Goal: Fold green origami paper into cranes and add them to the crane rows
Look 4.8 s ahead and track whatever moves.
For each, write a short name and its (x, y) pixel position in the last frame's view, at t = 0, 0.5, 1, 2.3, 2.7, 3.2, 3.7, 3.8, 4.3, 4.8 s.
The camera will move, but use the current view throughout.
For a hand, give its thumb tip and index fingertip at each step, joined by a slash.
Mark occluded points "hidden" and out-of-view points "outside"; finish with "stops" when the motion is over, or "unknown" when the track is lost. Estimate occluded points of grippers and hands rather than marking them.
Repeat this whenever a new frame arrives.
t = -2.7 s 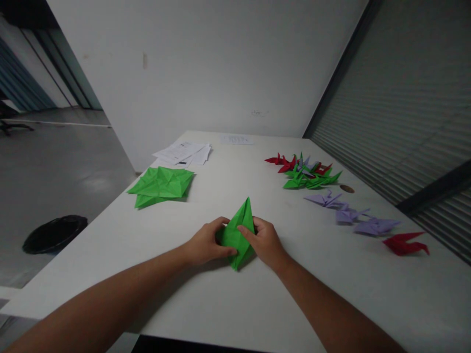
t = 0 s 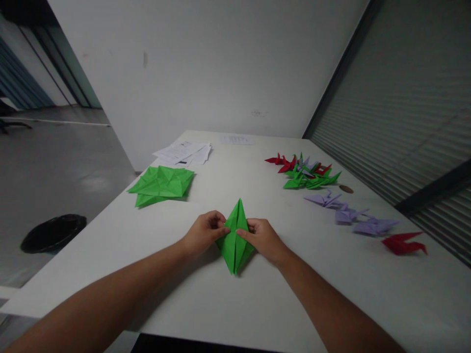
green origami paper: (237, 236) (237, 236) (236, 234) (227, 220) (228, 227) (232, 236) (236, 243) stops
left hand: (233, 230)/(225, 225) (232, 229)/(223, 225) (229, 228)/(218, 226) (228, 224)/(229, 217) (228, 225)/(229, 221) (228, 230)/(226, 221) (229, 260)/(235, 240) (227, 265)/(236, 238) (226, 250)/(231, 243) (227, 262)/(232, 235)
right hand: (234, 231)/(234, 230) (236, 230)/(239, 234) (237, 229)/(242, 233) (233, 243)/(225, 227) (242, 228)/(244, 218) (239, 232)/(242, 223) (244, 239)/(244, 233) (244, 240)/(241, 232) (243, 257)/(239, 240) (244, 252)/(238, 244)

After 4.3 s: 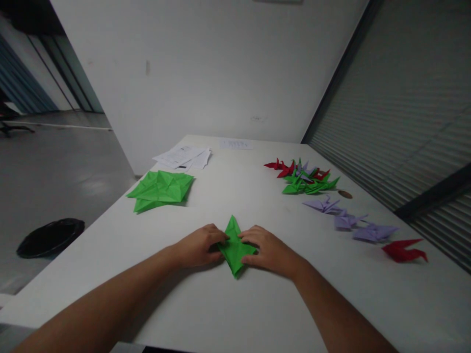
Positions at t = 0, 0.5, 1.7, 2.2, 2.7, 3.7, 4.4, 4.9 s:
green origami paper: (235, 247) (234, 249) (235, 251) (238, 250) (239, 250) (232, 252) (229, 257) (230, 261)
left hand: (224, 257)/(230, 250) (226, 269)/(231, 242) (220, 243)/(227, 233) (222, 246)/(226, 235) (225, 247)/(229, 241) (222, 244)/(225, 237) (223, 247)/(225, 242) (229, 246)/(224, 249)
right hand: (241, 264)/(237, 247) (243, 259)/(237, 251) (243, 243)/(237, 233) (245, 243)/(243, 230) (248, 242)/(250, 243) (246, 236)/(252, 252) (241, 255)/(245, 257) (239, 245)/(244, 254)

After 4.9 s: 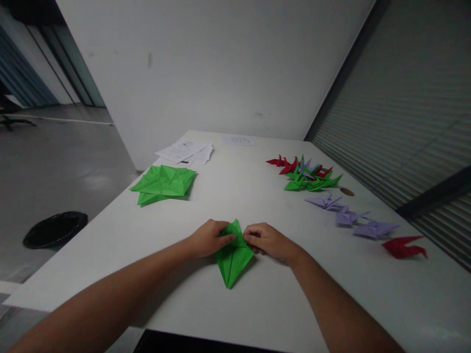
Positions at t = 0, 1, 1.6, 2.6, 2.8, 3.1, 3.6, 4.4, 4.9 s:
green origami paper: (233, 253) (231, 253) (231, 253) (237, 238) (234, 236) (232, 235) (230, 242) (233, 244) (236, 239)
left hand: (232, 238)/(227, 241) (236, 229)/(222, 242) (232, 226)/(229, 233) (233, 260)/(242, 259) (233, 259)/(235, 261) (232, 260)/(234, 254) (217, 228)/(222, 229) (221, 236)/(225, 231) (227, 233)/(228, 233)
right hand: (242, 238)/(247, 246) (235, 239)/(239, 244) (234, 235)/(242, 242) (238, 228)/(249, 238) (238, 228)/(247, 238) (239, 237)/(246, 240) (239, 239)/(244, 243) (240, 239)/(247, 244) (242, 235)/(245, 239)

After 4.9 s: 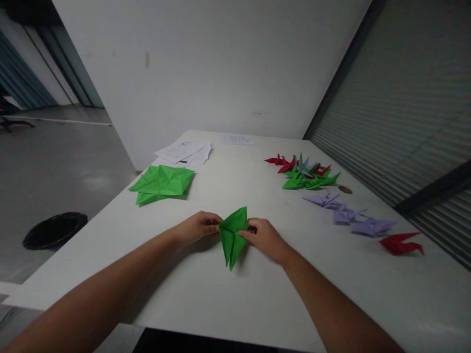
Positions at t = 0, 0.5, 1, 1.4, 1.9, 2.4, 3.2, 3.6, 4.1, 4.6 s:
green origami paper: (233, 236) (235, 232) (237, 234) (236, 235) (240, 239) (243, 244) (243, 248) (242, 249) (241, 248) (238, 246)
left hand: (224, 230)/(225, 231) (225, 224)/(228, 223) (225, 229)/(227, 225) (226, 234)/(226, 229) (230, 236)/(230, 234) (232, 243)/(231, 242) (230, 242)/(234, 246) (232, 240)/(233, 244) (231, 238)/(232, 244) (232, 230)/(232, 238)

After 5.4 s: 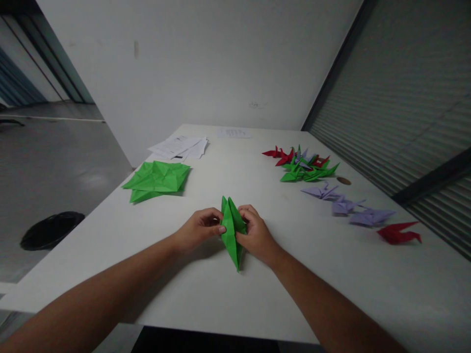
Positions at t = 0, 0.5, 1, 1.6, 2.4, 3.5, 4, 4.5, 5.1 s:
left hand: (226, 230)/(224, 225) (230, 237)/(231, 228) (231, 238)/(230, 228) (226, 233)/(229, 228) (232, 231)/(232, 226) (225, 221)/(220, 213) (224, 218)/(214, 219) (224, 220)/(225, 222) (228, 225)/(225, 222)
right hand: (230, 230)/(234, 224) (230, 230)/(232, 220) (233, 224)/(238, 216) (235, 222)/(237, 203) (233, 222)/(241, 196) (237, 212)/(236, 221) (234, 215)/(239, 227) (233, 217)/(238, 228) (228, 224)/(233, 230)

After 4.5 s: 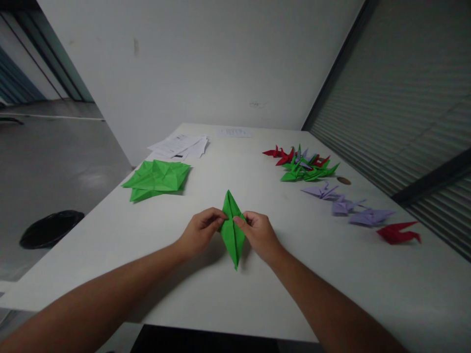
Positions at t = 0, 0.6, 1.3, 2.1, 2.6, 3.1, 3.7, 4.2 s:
green origami paper: (233, 228) (232, 228) (237, 231) (236, 243) (235, 245) (234, 253) (237, 245) (242, 235)
left hand: (225, 220)/(226, 222) (229, 225)/(225, 221) (228, 228)/(227, 224) (234, 243)/(234, 220) (236, 241)/(232, 216) (235, 250)/(235, 223) (234, 255)/(234, 226) (235, 258)/(233, 229)
right hand: (233, 217)/(239, 228) (228, 224)/(233, 230) (230, 223)/(234, 224) (232, 220)/(237, 224) (230, 222)/(237, 227) (233, 217)/(239, 224) (242, 209)/(246, 214) (251, 202)/(255, 208)

